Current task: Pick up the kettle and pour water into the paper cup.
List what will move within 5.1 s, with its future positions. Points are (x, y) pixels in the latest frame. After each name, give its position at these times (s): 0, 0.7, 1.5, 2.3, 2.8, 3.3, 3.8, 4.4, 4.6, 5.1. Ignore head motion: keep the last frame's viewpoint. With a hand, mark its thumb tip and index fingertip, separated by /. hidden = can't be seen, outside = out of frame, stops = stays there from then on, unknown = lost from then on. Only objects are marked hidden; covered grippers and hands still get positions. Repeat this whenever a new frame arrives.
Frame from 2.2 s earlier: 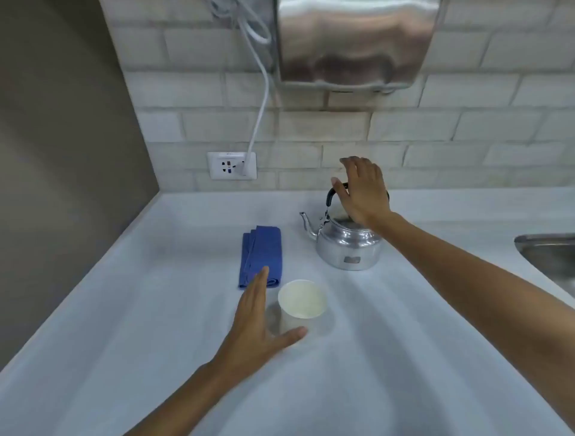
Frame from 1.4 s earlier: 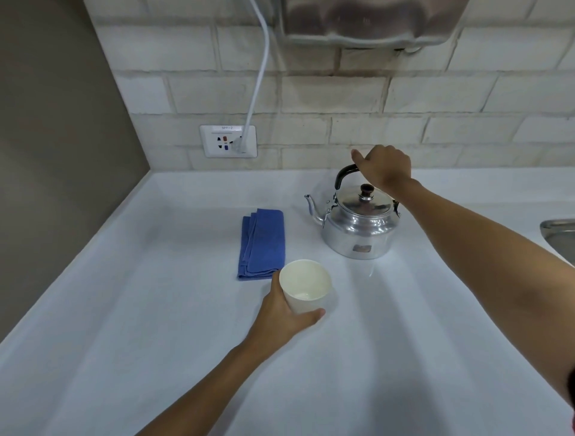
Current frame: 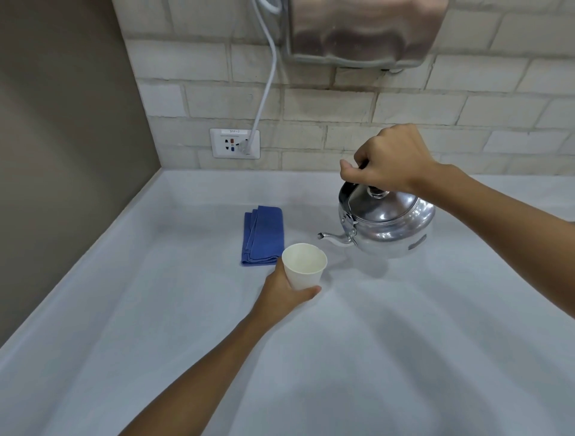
silver metal kettle with black handle: (387, 215) (389, 210) (392, 211) (395, 210) (397, 209) (399, 210) (397, 209) (398, 209) (395, 210) (383, 228)
right hand: (348, 161)/(380, 172) (343, 158)/(380, 163) (348, 156)/(385, 164) (350, 155)/(386, 165) (351, 154)/(389, 163) (354, 153)/(390, 162) (353, 151)/(389, 162) (354, 151)/(390, 162) (352, 152)/(388, 163) (356, 163)/(386, 182)

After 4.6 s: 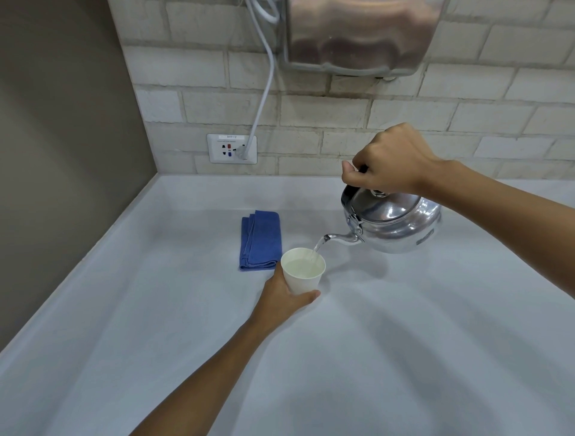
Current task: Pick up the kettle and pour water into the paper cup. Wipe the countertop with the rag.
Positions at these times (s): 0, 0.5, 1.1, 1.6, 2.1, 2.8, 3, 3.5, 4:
silver metal kettle with black handle: (393, 214) (380, 232) (348, 221) stops
folded blue rag: (261, 240) (261, 240) (261, 240) (261, 240) (261, 240) (262, 240) (260, 241) (268, 275) (252, 274)
left hand: (320, 292)/(294, 260) (320, 292)/(294, 259) (320, 292)/(293, 259) (321, 293)/(296, 260) (320, 296)/(296, 259) (261, 235)/(257, 218) (268, 232)/(258, 220) (275, 271)/(276, 248) (265, 268)/(262, 248)
right hand: (350, 158)/(385, 168) (354, 168)/(382, 187) (346, 160)/(362, 172) (343, 165)/(357, 173) (357, 161)/(366, 156) (351, 289)/(361, 268) (352, 288)/(360, 267) (350, 290)/(358, 268) (349, 292)/(359, 270)

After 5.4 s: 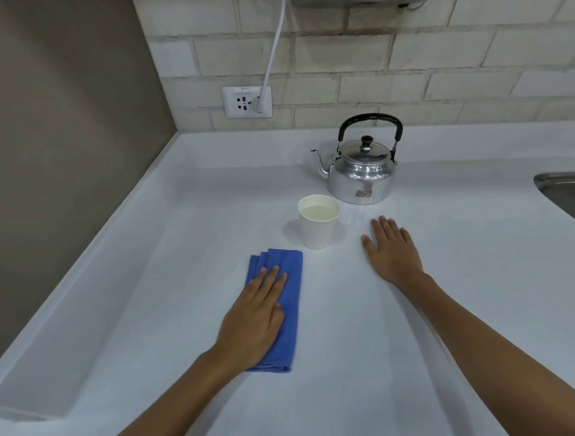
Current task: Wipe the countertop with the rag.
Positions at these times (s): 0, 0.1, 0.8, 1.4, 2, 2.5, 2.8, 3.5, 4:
folded blue rag: (272, 307) (260, 304) (295, 305) (338, 308) (359, 314) (400, 285) (406, 285) (398, 244) (398, 286)
left hand: (278, 298)/(280, 266) (266, 293)/(266, 260) (306, 294)/(298, 261) (306, 286)/(298, 252) (277, 275)/(264, 249) (276, 280)/(265, 248) (281, 273)/(269, 251) (280, 276)/(267, 250) (277, 279)/(266, 247)
right hand: (366, 238)/(376, 219) (366, 238)/(376, 219) (365, 237)/(375, 218) (359, 248)/(365, 225) (327, 292)/(336, 259) (368, 270)/(370, 241) (386, 265)/(392, 235) (386, 233)/(374, 215) (373, 273)/(363, 247)

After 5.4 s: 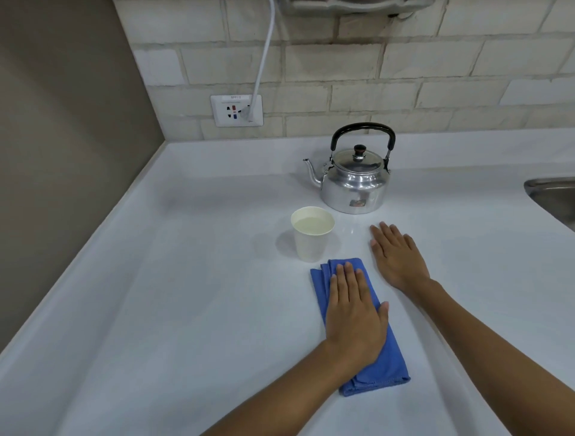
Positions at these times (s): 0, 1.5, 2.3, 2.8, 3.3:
folded blue rag: (358, 323) (255, 230) (277, 215) (278, 205) (278, 203)
left hand: (383, 298)/(357, 262) (271, 213)/(268, 197) (293, 201)/(292, 186) (293, 191)/(290, 177) (291, 187)/(287, 171)

